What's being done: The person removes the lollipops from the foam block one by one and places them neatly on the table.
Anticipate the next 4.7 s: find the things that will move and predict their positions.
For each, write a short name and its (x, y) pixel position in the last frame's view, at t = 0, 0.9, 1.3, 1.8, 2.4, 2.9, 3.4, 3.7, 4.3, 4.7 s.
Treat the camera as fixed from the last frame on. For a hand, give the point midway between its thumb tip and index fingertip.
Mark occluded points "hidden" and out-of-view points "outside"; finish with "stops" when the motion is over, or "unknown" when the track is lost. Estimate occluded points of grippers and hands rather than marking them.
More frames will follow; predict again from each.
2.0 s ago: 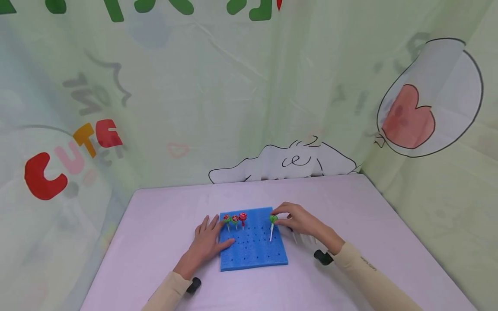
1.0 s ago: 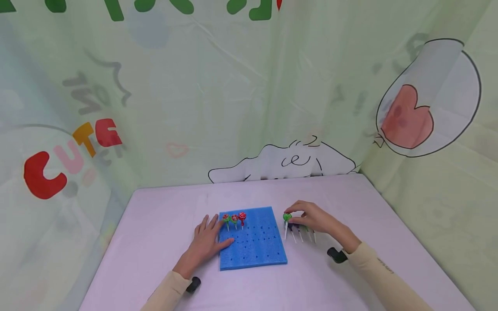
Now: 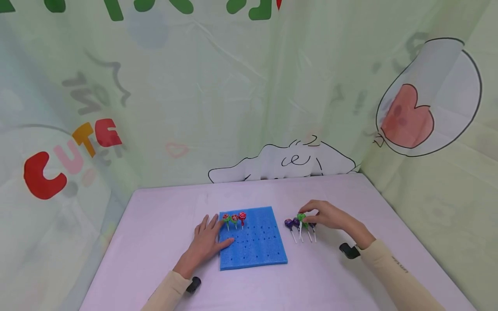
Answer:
green lollipop: (301, 219) (321, 222) stops
right hand: (313, 217) (331, 221) (331, 222) (331, 222) (330, 218) (320, 215) (298, 206) (288, 207) (266, 212) (257, 215)

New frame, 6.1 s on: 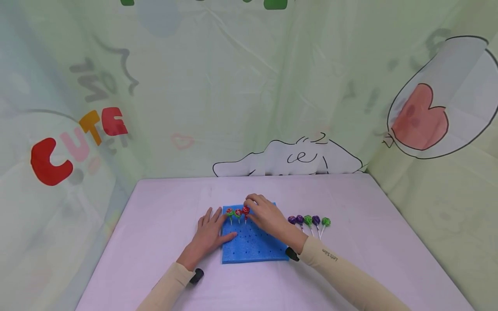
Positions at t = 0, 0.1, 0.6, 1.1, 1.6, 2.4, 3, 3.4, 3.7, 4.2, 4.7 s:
red lollipop: (246, 212) (246, 211) (249, 208) (251, 213) (254, 215) (268, 215) (280, 216) (287, 217) (293, 217) (306, 218) (317, 217)
right hand: (257, 210) (257, 210) (260, 208) (262, 211) (266, 214) (280, 214) (292, 214) (299, 215) (306, 214) (317, 215) (328, 214)

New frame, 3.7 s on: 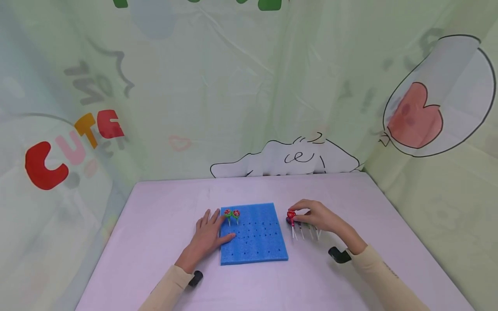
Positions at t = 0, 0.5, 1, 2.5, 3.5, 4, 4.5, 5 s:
red lollipop: (291, 217) (303, 218) (314, 217) (334, 224) stops
right hand: (303, 214) (315, 215) (326, 214) (345, 223) (331, 215) (312, 215) (290, 209) (267, 210)

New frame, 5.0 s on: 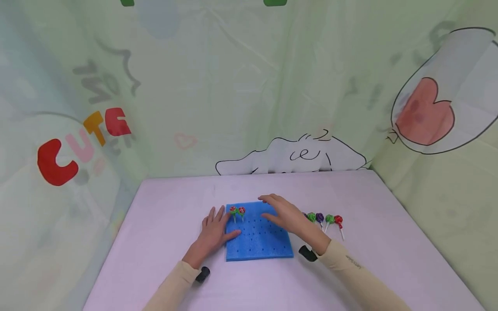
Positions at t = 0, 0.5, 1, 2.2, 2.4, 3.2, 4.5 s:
green and red lollipop: (241, 212) (241, 212) (241, 212) (242, 207) (243, 209) (250, 212) (277, 211)
right hand: (272, 208) (257, 211) (253, 212) (253, 208) (254, 208) (262, 211) (288, 209)

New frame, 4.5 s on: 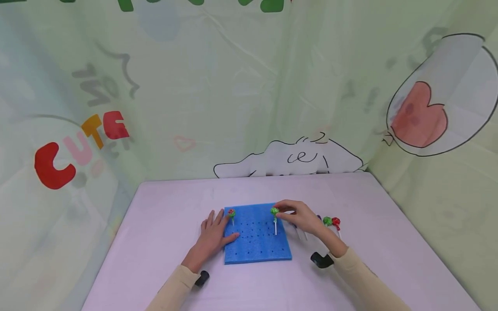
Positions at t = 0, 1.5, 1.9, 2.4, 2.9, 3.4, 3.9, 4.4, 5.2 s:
green and red lollipop: (275, 213) (300, 214) (305, 214) (314, 214) (323, 216) (331, 217) (344, 220) stops
right hand: (286, 211) (313, 210) (317, 211) (325, 211) (334, 212) (343, 214) (354, 217) stops

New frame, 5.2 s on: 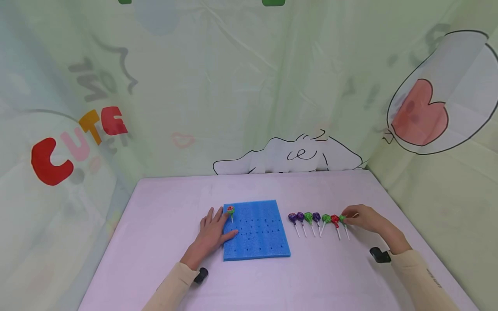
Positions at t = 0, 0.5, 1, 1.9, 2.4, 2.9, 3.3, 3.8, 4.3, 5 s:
right hand: (354, 219) (354, 217) (350, 214) (334, 212) (321, 209) (307, 208) (294, 209) (280, 211) (262, 210) (242, 209)

